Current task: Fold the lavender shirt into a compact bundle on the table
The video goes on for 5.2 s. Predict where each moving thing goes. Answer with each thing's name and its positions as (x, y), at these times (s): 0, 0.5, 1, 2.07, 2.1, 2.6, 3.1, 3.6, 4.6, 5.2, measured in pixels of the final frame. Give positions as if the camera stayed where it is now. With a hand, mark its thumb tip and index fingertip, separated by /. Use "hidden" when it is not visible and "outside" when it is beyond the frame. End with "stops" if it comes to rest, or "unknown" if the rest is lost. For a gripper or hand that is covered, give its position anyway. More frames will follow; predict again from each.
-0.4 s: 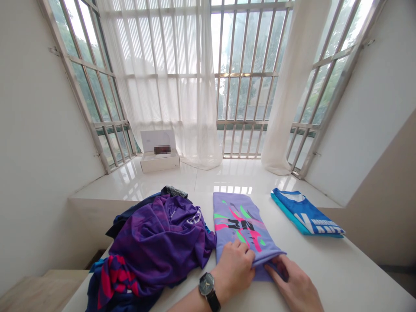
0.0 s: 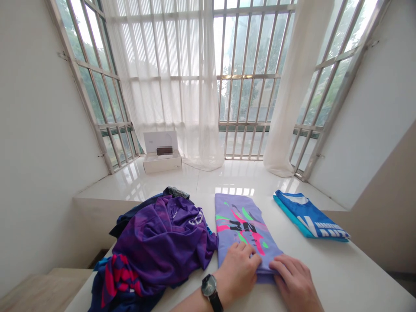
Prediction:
left hand: (258, 274)/(259, 264) (255, 272)/(261, 266) (260, 282)/(259, 275) (260, 283)/(260, 278) (259, 283)/(260, 278) (255, 288)/(261, 280) (252, 277)/(259, 273) (253, 281)/(257, 270) (258, 295)/(253, 280) (251, 282)/(254, 275)
right hand: (277, 271)/(269, 264) (278, 277)/(272, 273) (281, 279)/(274, 275) (280, 281)/(274, 281) (280, 281)/(273, 282) (276, 282)/(272, 282) (266, 281)/(260, 271) (270, 280)/(260, 269) (267, 283)/(262, 284) (278, 274)/(273, 277)

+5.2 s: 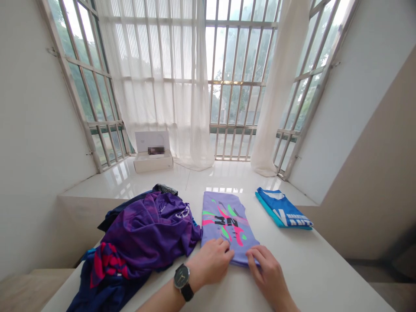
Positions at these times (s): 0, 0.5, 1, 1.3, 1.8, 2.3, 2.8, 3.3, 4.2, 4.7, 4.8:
lavender printed shirt: (227, 224) (229, 225) (227, 223) (225, 218) (221, 213) (225, 216) (226, 219) (228, 220) (227, 221) (233, 220) (233, 220)
left hand: (227, 264)/(230, 258) (217, 252)/(221, 250) (219, 261)/(219, 254) (218, 244)/(219, 241) (216, 241)/(218, 235) (215, 243)/(214, 243) (212, 223)/(212, 228) (213, 234)/(207, 236) (210, 221)/(208, 223) (216, 225)/(215, 224) (215, 224)/(213, 226)
right hand: (249, 255)/(246, 258) (231, 258)/(224, 246) (242, 253)/(234, 249) (245, 245)/(235, 238) (240, 237)/(233, 233) (244, 240)/(237, 237) (242, 226)/(242, 231) (240, 226)/(241, 232) (241, 226)/(248, 235) (245, 226)/(250, 233) (245, 225)/(249, 233)

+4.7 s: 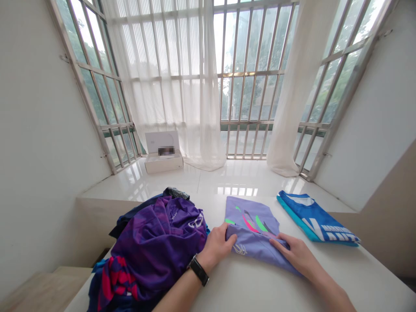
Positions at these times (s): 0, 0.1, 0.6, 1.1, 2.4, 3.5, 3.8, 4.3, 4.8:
left hand: (235, 236)/(233, 235) (233, 234)/(231, 236) (231, 232)/(227, 237) (230, 232)/(226, 235) (229, 233)/(227, 236) (229, 226)/(230, 228) (228, 226)/(230, 226) (229, 230)/(230, 223) (238, 238)/(240, 227)
right hand: (270, 239)/(275, 247) (269, 239)/(275, 247) (269, 239)/(275, 248) (269, 238)/(276, 248) (270, 238)/(280, 250) (272, 237)/(283, 248) (273, 235)/(284, 247) (273, 235)/(282, 244) (274, 238)/(279, 244)

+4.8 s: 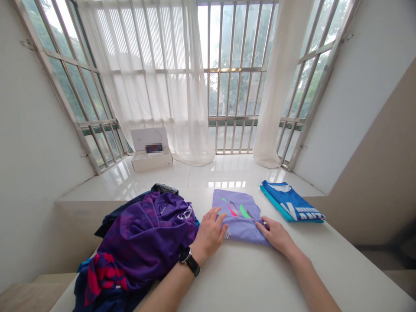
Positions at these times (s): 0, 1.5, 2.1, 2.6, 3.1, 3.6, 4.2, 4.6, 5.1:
lavender printed shirt: (239, 218) (239, 220) (239, 220) (239, 221) (247, 229) (240, 218) (237, 221) stops
left hand: (224, 225)/(226, 215) (213, 217)/(216, 213) (217, 218)/(218, 214) (224, 226)/(226, 225) (237, 244)/(239, 232) (240, 247)/(233, 229) (250, 269)/(242, 248) (245, 268)/(246, 243) (235, 258)/(237, 240)
right hand: (256, 223)/(260, 228) (265, 229)/(267, 233) (266, 229)/(267, 232) (271, 227)/(273, 227) (249, 233)/(254, 235) (253, 231)/(245, 222) (252, 216)/(251, 216) (246, 218)/(242, 213) (252, 239)/(248, 236)

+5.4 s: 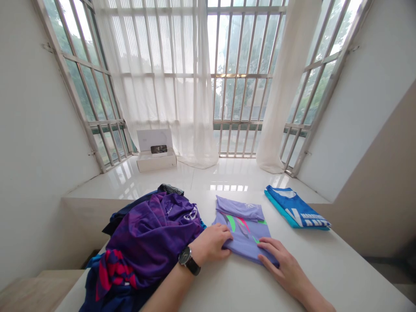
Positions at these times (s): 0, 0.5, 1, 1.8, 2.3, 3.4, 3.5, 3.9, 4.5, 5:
left hand: (229, 252)/(233, 244) (229, 235)/(230, 233) (229, 231)/(227, 233) (228, 227)/(223, 234) (226, 231)/(222, 233) (238, 238)/(238, 224) stops
right hand: (260, 254)/(256, 247) (262, 252)/(256, 244) (262, 229)/(262, 234) (264, 229)/(264, 234) (264, 233)/(262, 227) (261, 220)/(264, 221) (262, 219)/(264, 219) (262, 224)/(263, 226) (253, 226)/(254, 226) (253, 226)/(254, 228)

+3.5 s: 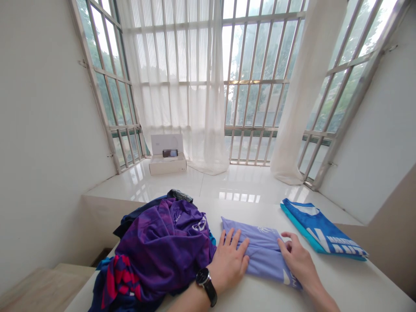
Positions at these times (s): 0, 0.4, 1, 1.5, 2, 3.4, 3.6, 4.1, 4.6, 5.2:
lavender printed shirt: (258, 250) (258, 251) (258, 251) (258, 250) (258, 251) (254, 247) (254, 247) (254, 242) (254, 237) (254, 237)
right hand: (278, 238)/(281, 238) (279, 244)/(280, 246) (268, 245)/(269, 244) (268, 245)/(270, 248) (268, 245)/(271, 251) (269, 247)/(271, 249) (269, 248)/(273, 251) (266, 252)/(270, 263) (259, 264)/(257, 258) (259, 264)/(258, 267)

